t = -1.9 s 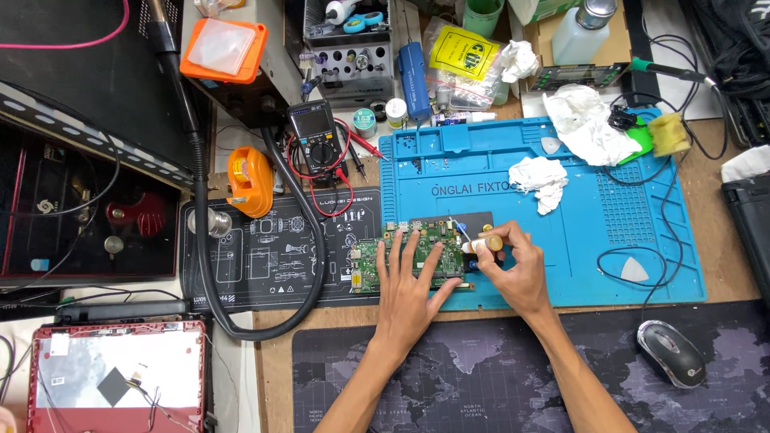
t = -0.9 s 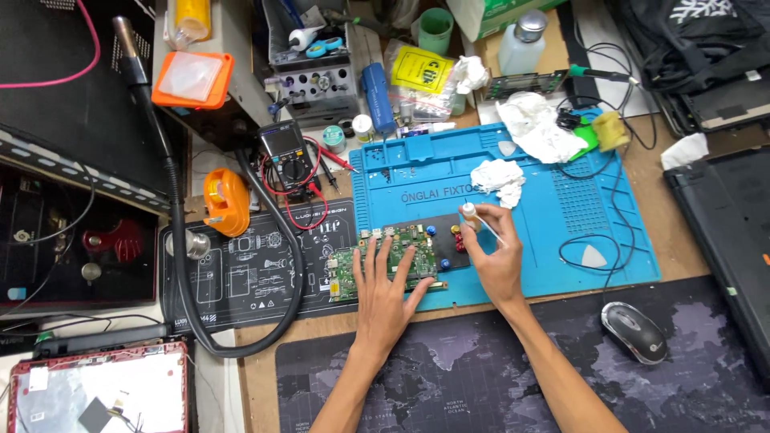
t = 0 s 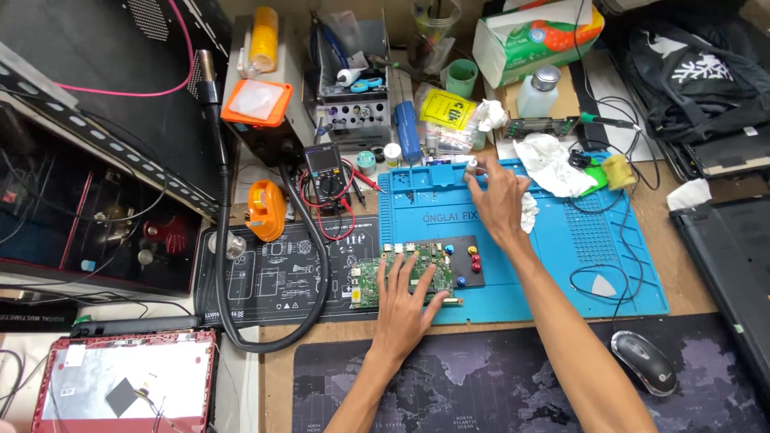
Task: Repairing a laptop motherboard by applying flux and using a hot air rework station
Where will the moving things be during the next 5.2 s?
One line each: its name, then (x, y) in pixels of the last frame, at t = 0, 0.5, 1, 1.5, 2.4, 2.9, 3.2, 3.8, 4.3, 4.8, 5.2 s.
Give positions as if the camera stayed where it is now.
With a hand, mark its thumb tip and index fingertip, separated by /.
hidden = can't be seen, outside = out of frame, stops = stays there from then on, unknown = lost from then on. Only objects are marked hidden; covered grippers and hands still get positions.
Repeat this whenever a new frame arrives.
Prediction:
black hot air gun with hose: (212, 108) (212, 108) (212, 108) (212, 108) (304, 127) (441, 244) (488, 236) (479, 246) (419, 266) (329, 227) (325, 227)
left hand: (447, 292)/(434, 268) (442, 290)/(430, 268) (319, 250)/(322, 269) (225, 174)/(197, 163) (274, 174)/(262, 157) (402, 240)/(415, 226) (395, 259)/(416, 238) (435, 301)/(419, 265) (432, 284)/(427, 247) (351, 228)/(337, 211) (350, 231)/(339, 217)
right hand: (468, 178)/(474, 166) (462, 181)/(477, 154) (355, 292)/(354, 284) (350, 325)/(324, 299) (347, 334)/(339, 333) (440, 268)/(434, 221) (472, 256)/(474, 216) (475, 234)/(483, 222) (431, 283)/(438, 261) (415, 187)/(408, 181) (402, 142)/(374, 129)

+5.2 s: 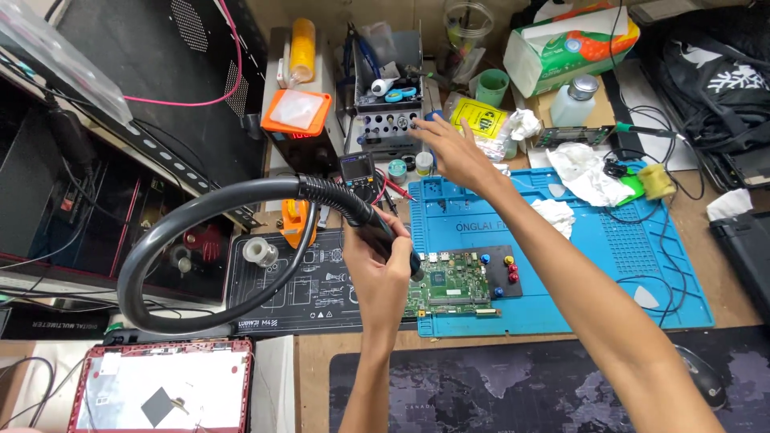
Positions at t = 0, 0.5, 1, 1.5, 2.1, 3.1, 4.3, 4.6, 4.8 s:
black hot air gun with hose: (379, 233) (393, 231) (434, 226) (438, 220) (428, 228) (419, 229) stops
metal tweezers: hidden (547, 152) (527, 195) (516, 195) (529, 204) (484, 233) (510, 194) stops
green laptop motherboard clamped in black holder: (448, 281) (448, 281) (448, 281) (448, 281) (448, 281) (454, 297) stops
left hand: (406, 238)/(398, 224) (426, 228)/(408, 219) (456, 218)/(450, 214) (457, 212)/(452, 210) (437, 210)/(432, 206) (425, 211)/(423, 208) stops
right hand: (439, 149)/(411, 136) (529, 169)/(539, 147) (510, 202)/(514, 190) (502, 199)/(502, 193) (525, 203)/(512, 215) (487, 237)/(477, 246) (506, 194)/(508, 190) stops

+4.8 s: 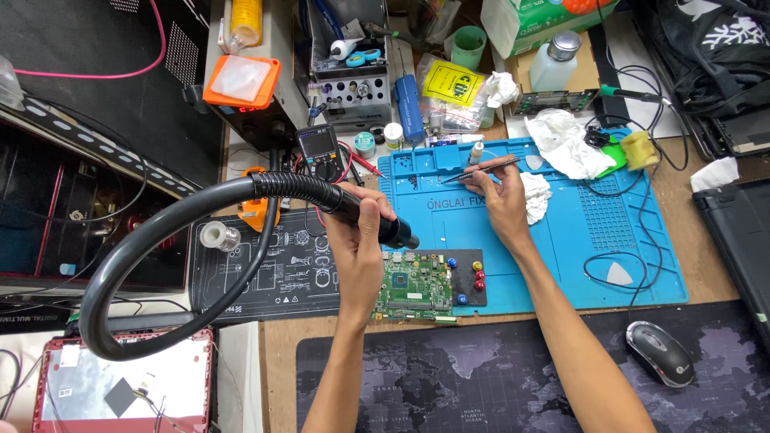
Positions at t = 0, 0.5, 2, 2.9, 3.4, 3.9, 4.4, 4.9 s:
black hot air gun with hose: (368, 218) (364, 220) (447, 244) (451, 248) (448, 249) (448, 249) (452, 250) (440, 249)
metal tweezers: (481, 171) (499, 185) (504, 279) stops
left hand: (366, 198)/(366, 194) (364, 200)/(360, 198) (471, 252)/(464, 225) (474, 257)/(471, 241) (471, 258)/(469, 243) (472, 257)/(469, 251) (473, 258)/(469, 254) (467, 254)/(461, 256)
right hand: (478, 171)/(481, 166) (495, 186)/(497, 180) (493, 279)/(494, 276) (490, 282)/(490, 279) (492, 280)/(489, 279) (488, 281)/(488, 277) (488, 281)/(488, 276) (491, 279)/(490, 269)

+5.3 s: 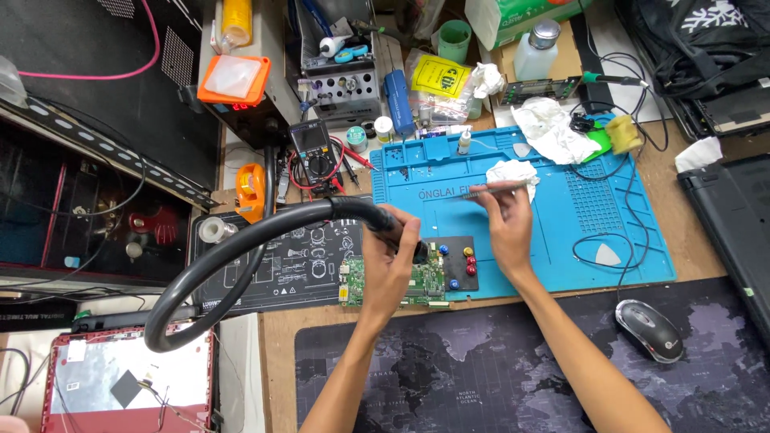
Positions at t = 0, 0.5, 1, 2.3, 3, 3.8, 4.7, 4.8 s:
black hot air gun with hose: (392, 230) (389, 230) (392, 230) (388, 226) (417, 233) (424, 229) stops
metal tweezers: (493, 190) (467, 162) (466, 163) (477, 207) (485, 266) stops
left hand: (415, 221)/(410, 223) (410, 222)/(404, 220) (412, 223)/(408, 222) (412, 221)/(406, 221) (441, 229)/(433, 235) (450, 234)/(444, 233) stops
right hand: (484, 194)/(485, 188) (462, 164)/(466, 159) (461, 163)/(465, 159) (477, 209)/(480, 201) (479, 268)/(483, 263) (474, 271)/(477, 267) stops

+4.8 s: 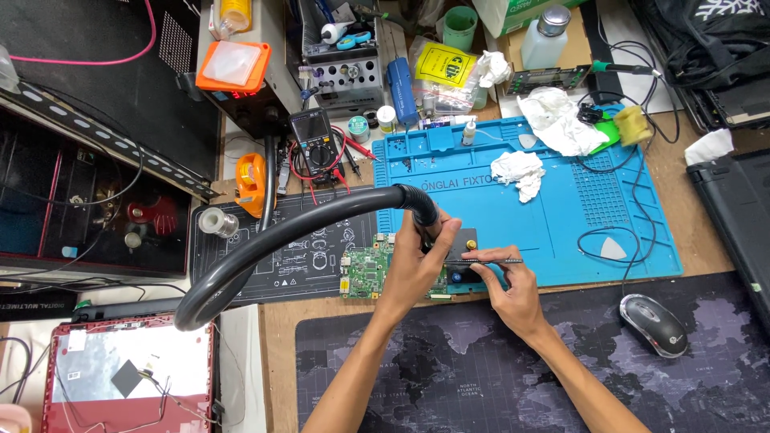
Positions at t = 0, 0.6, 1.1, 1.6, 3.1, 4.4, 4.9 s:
black hot air gun with hose: (427, 219) (409, 221) (376, 213) (377, 214) (439, 211) (428, 216) (422, 214)
metal tweezers: (484, 261) (506, 243) (476, 148) (469, 145) (494, 253) (490, 253) (499, 250)
left hand: (454, 224)/(446, 225) (437, 217)/(432, 215) (397, 203)/(387, 201) (398, 206)/(388, 202) (465, 219)/(457, 210) (456, 218)/(445, 222) (450, 212)/(439, 220)
right hand: (477, 261)/(480, 258) (495, 246)/(498, 239) (472, 152)/(475, 145) (465, 147)/(468, 139) (479, 258)/(482, 251) (479, 256)/(479, 251) (487, 252)/(489, 248)

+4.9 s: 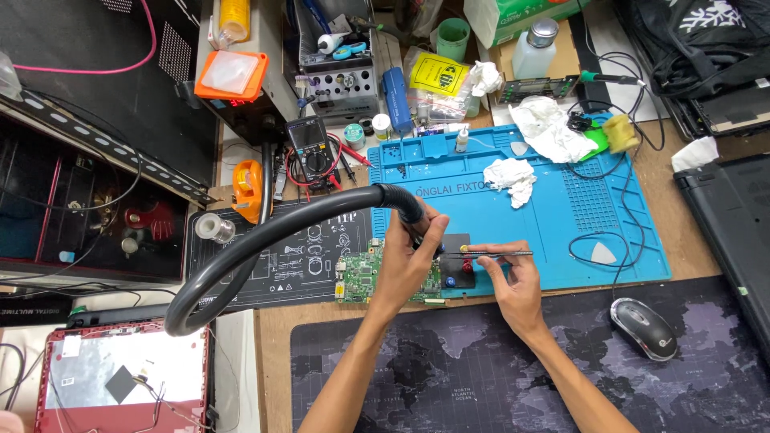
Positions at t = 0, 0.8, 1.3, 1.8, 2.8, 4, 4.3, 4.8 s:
black hot air gun with hose: (415, 219) (386, 217) (387, 217) (386, 217) (419, 221) stops
metal tweezers: (491, 254) (465, 158) (453, 164) (472, 182) (515, 208) (503, 211) (503, 211) (506, 242)
left hand: (442, 217)/(432, 224) (408, 208)/(399, 205) (408, 208)/(401, 207) (408, 209)/(400, 208) (445, 220)/(435, 224) stops
right hand: (480, 256)/(482, 252) (458, 158)/(464, 152) (447, 165)/(452, 159) (462, 185)/(468, 180) (507, 210)/(515, 201) (498, 213)/(503, 206) (498, 212)/(503, 206) (495, 245)/(498, 238)

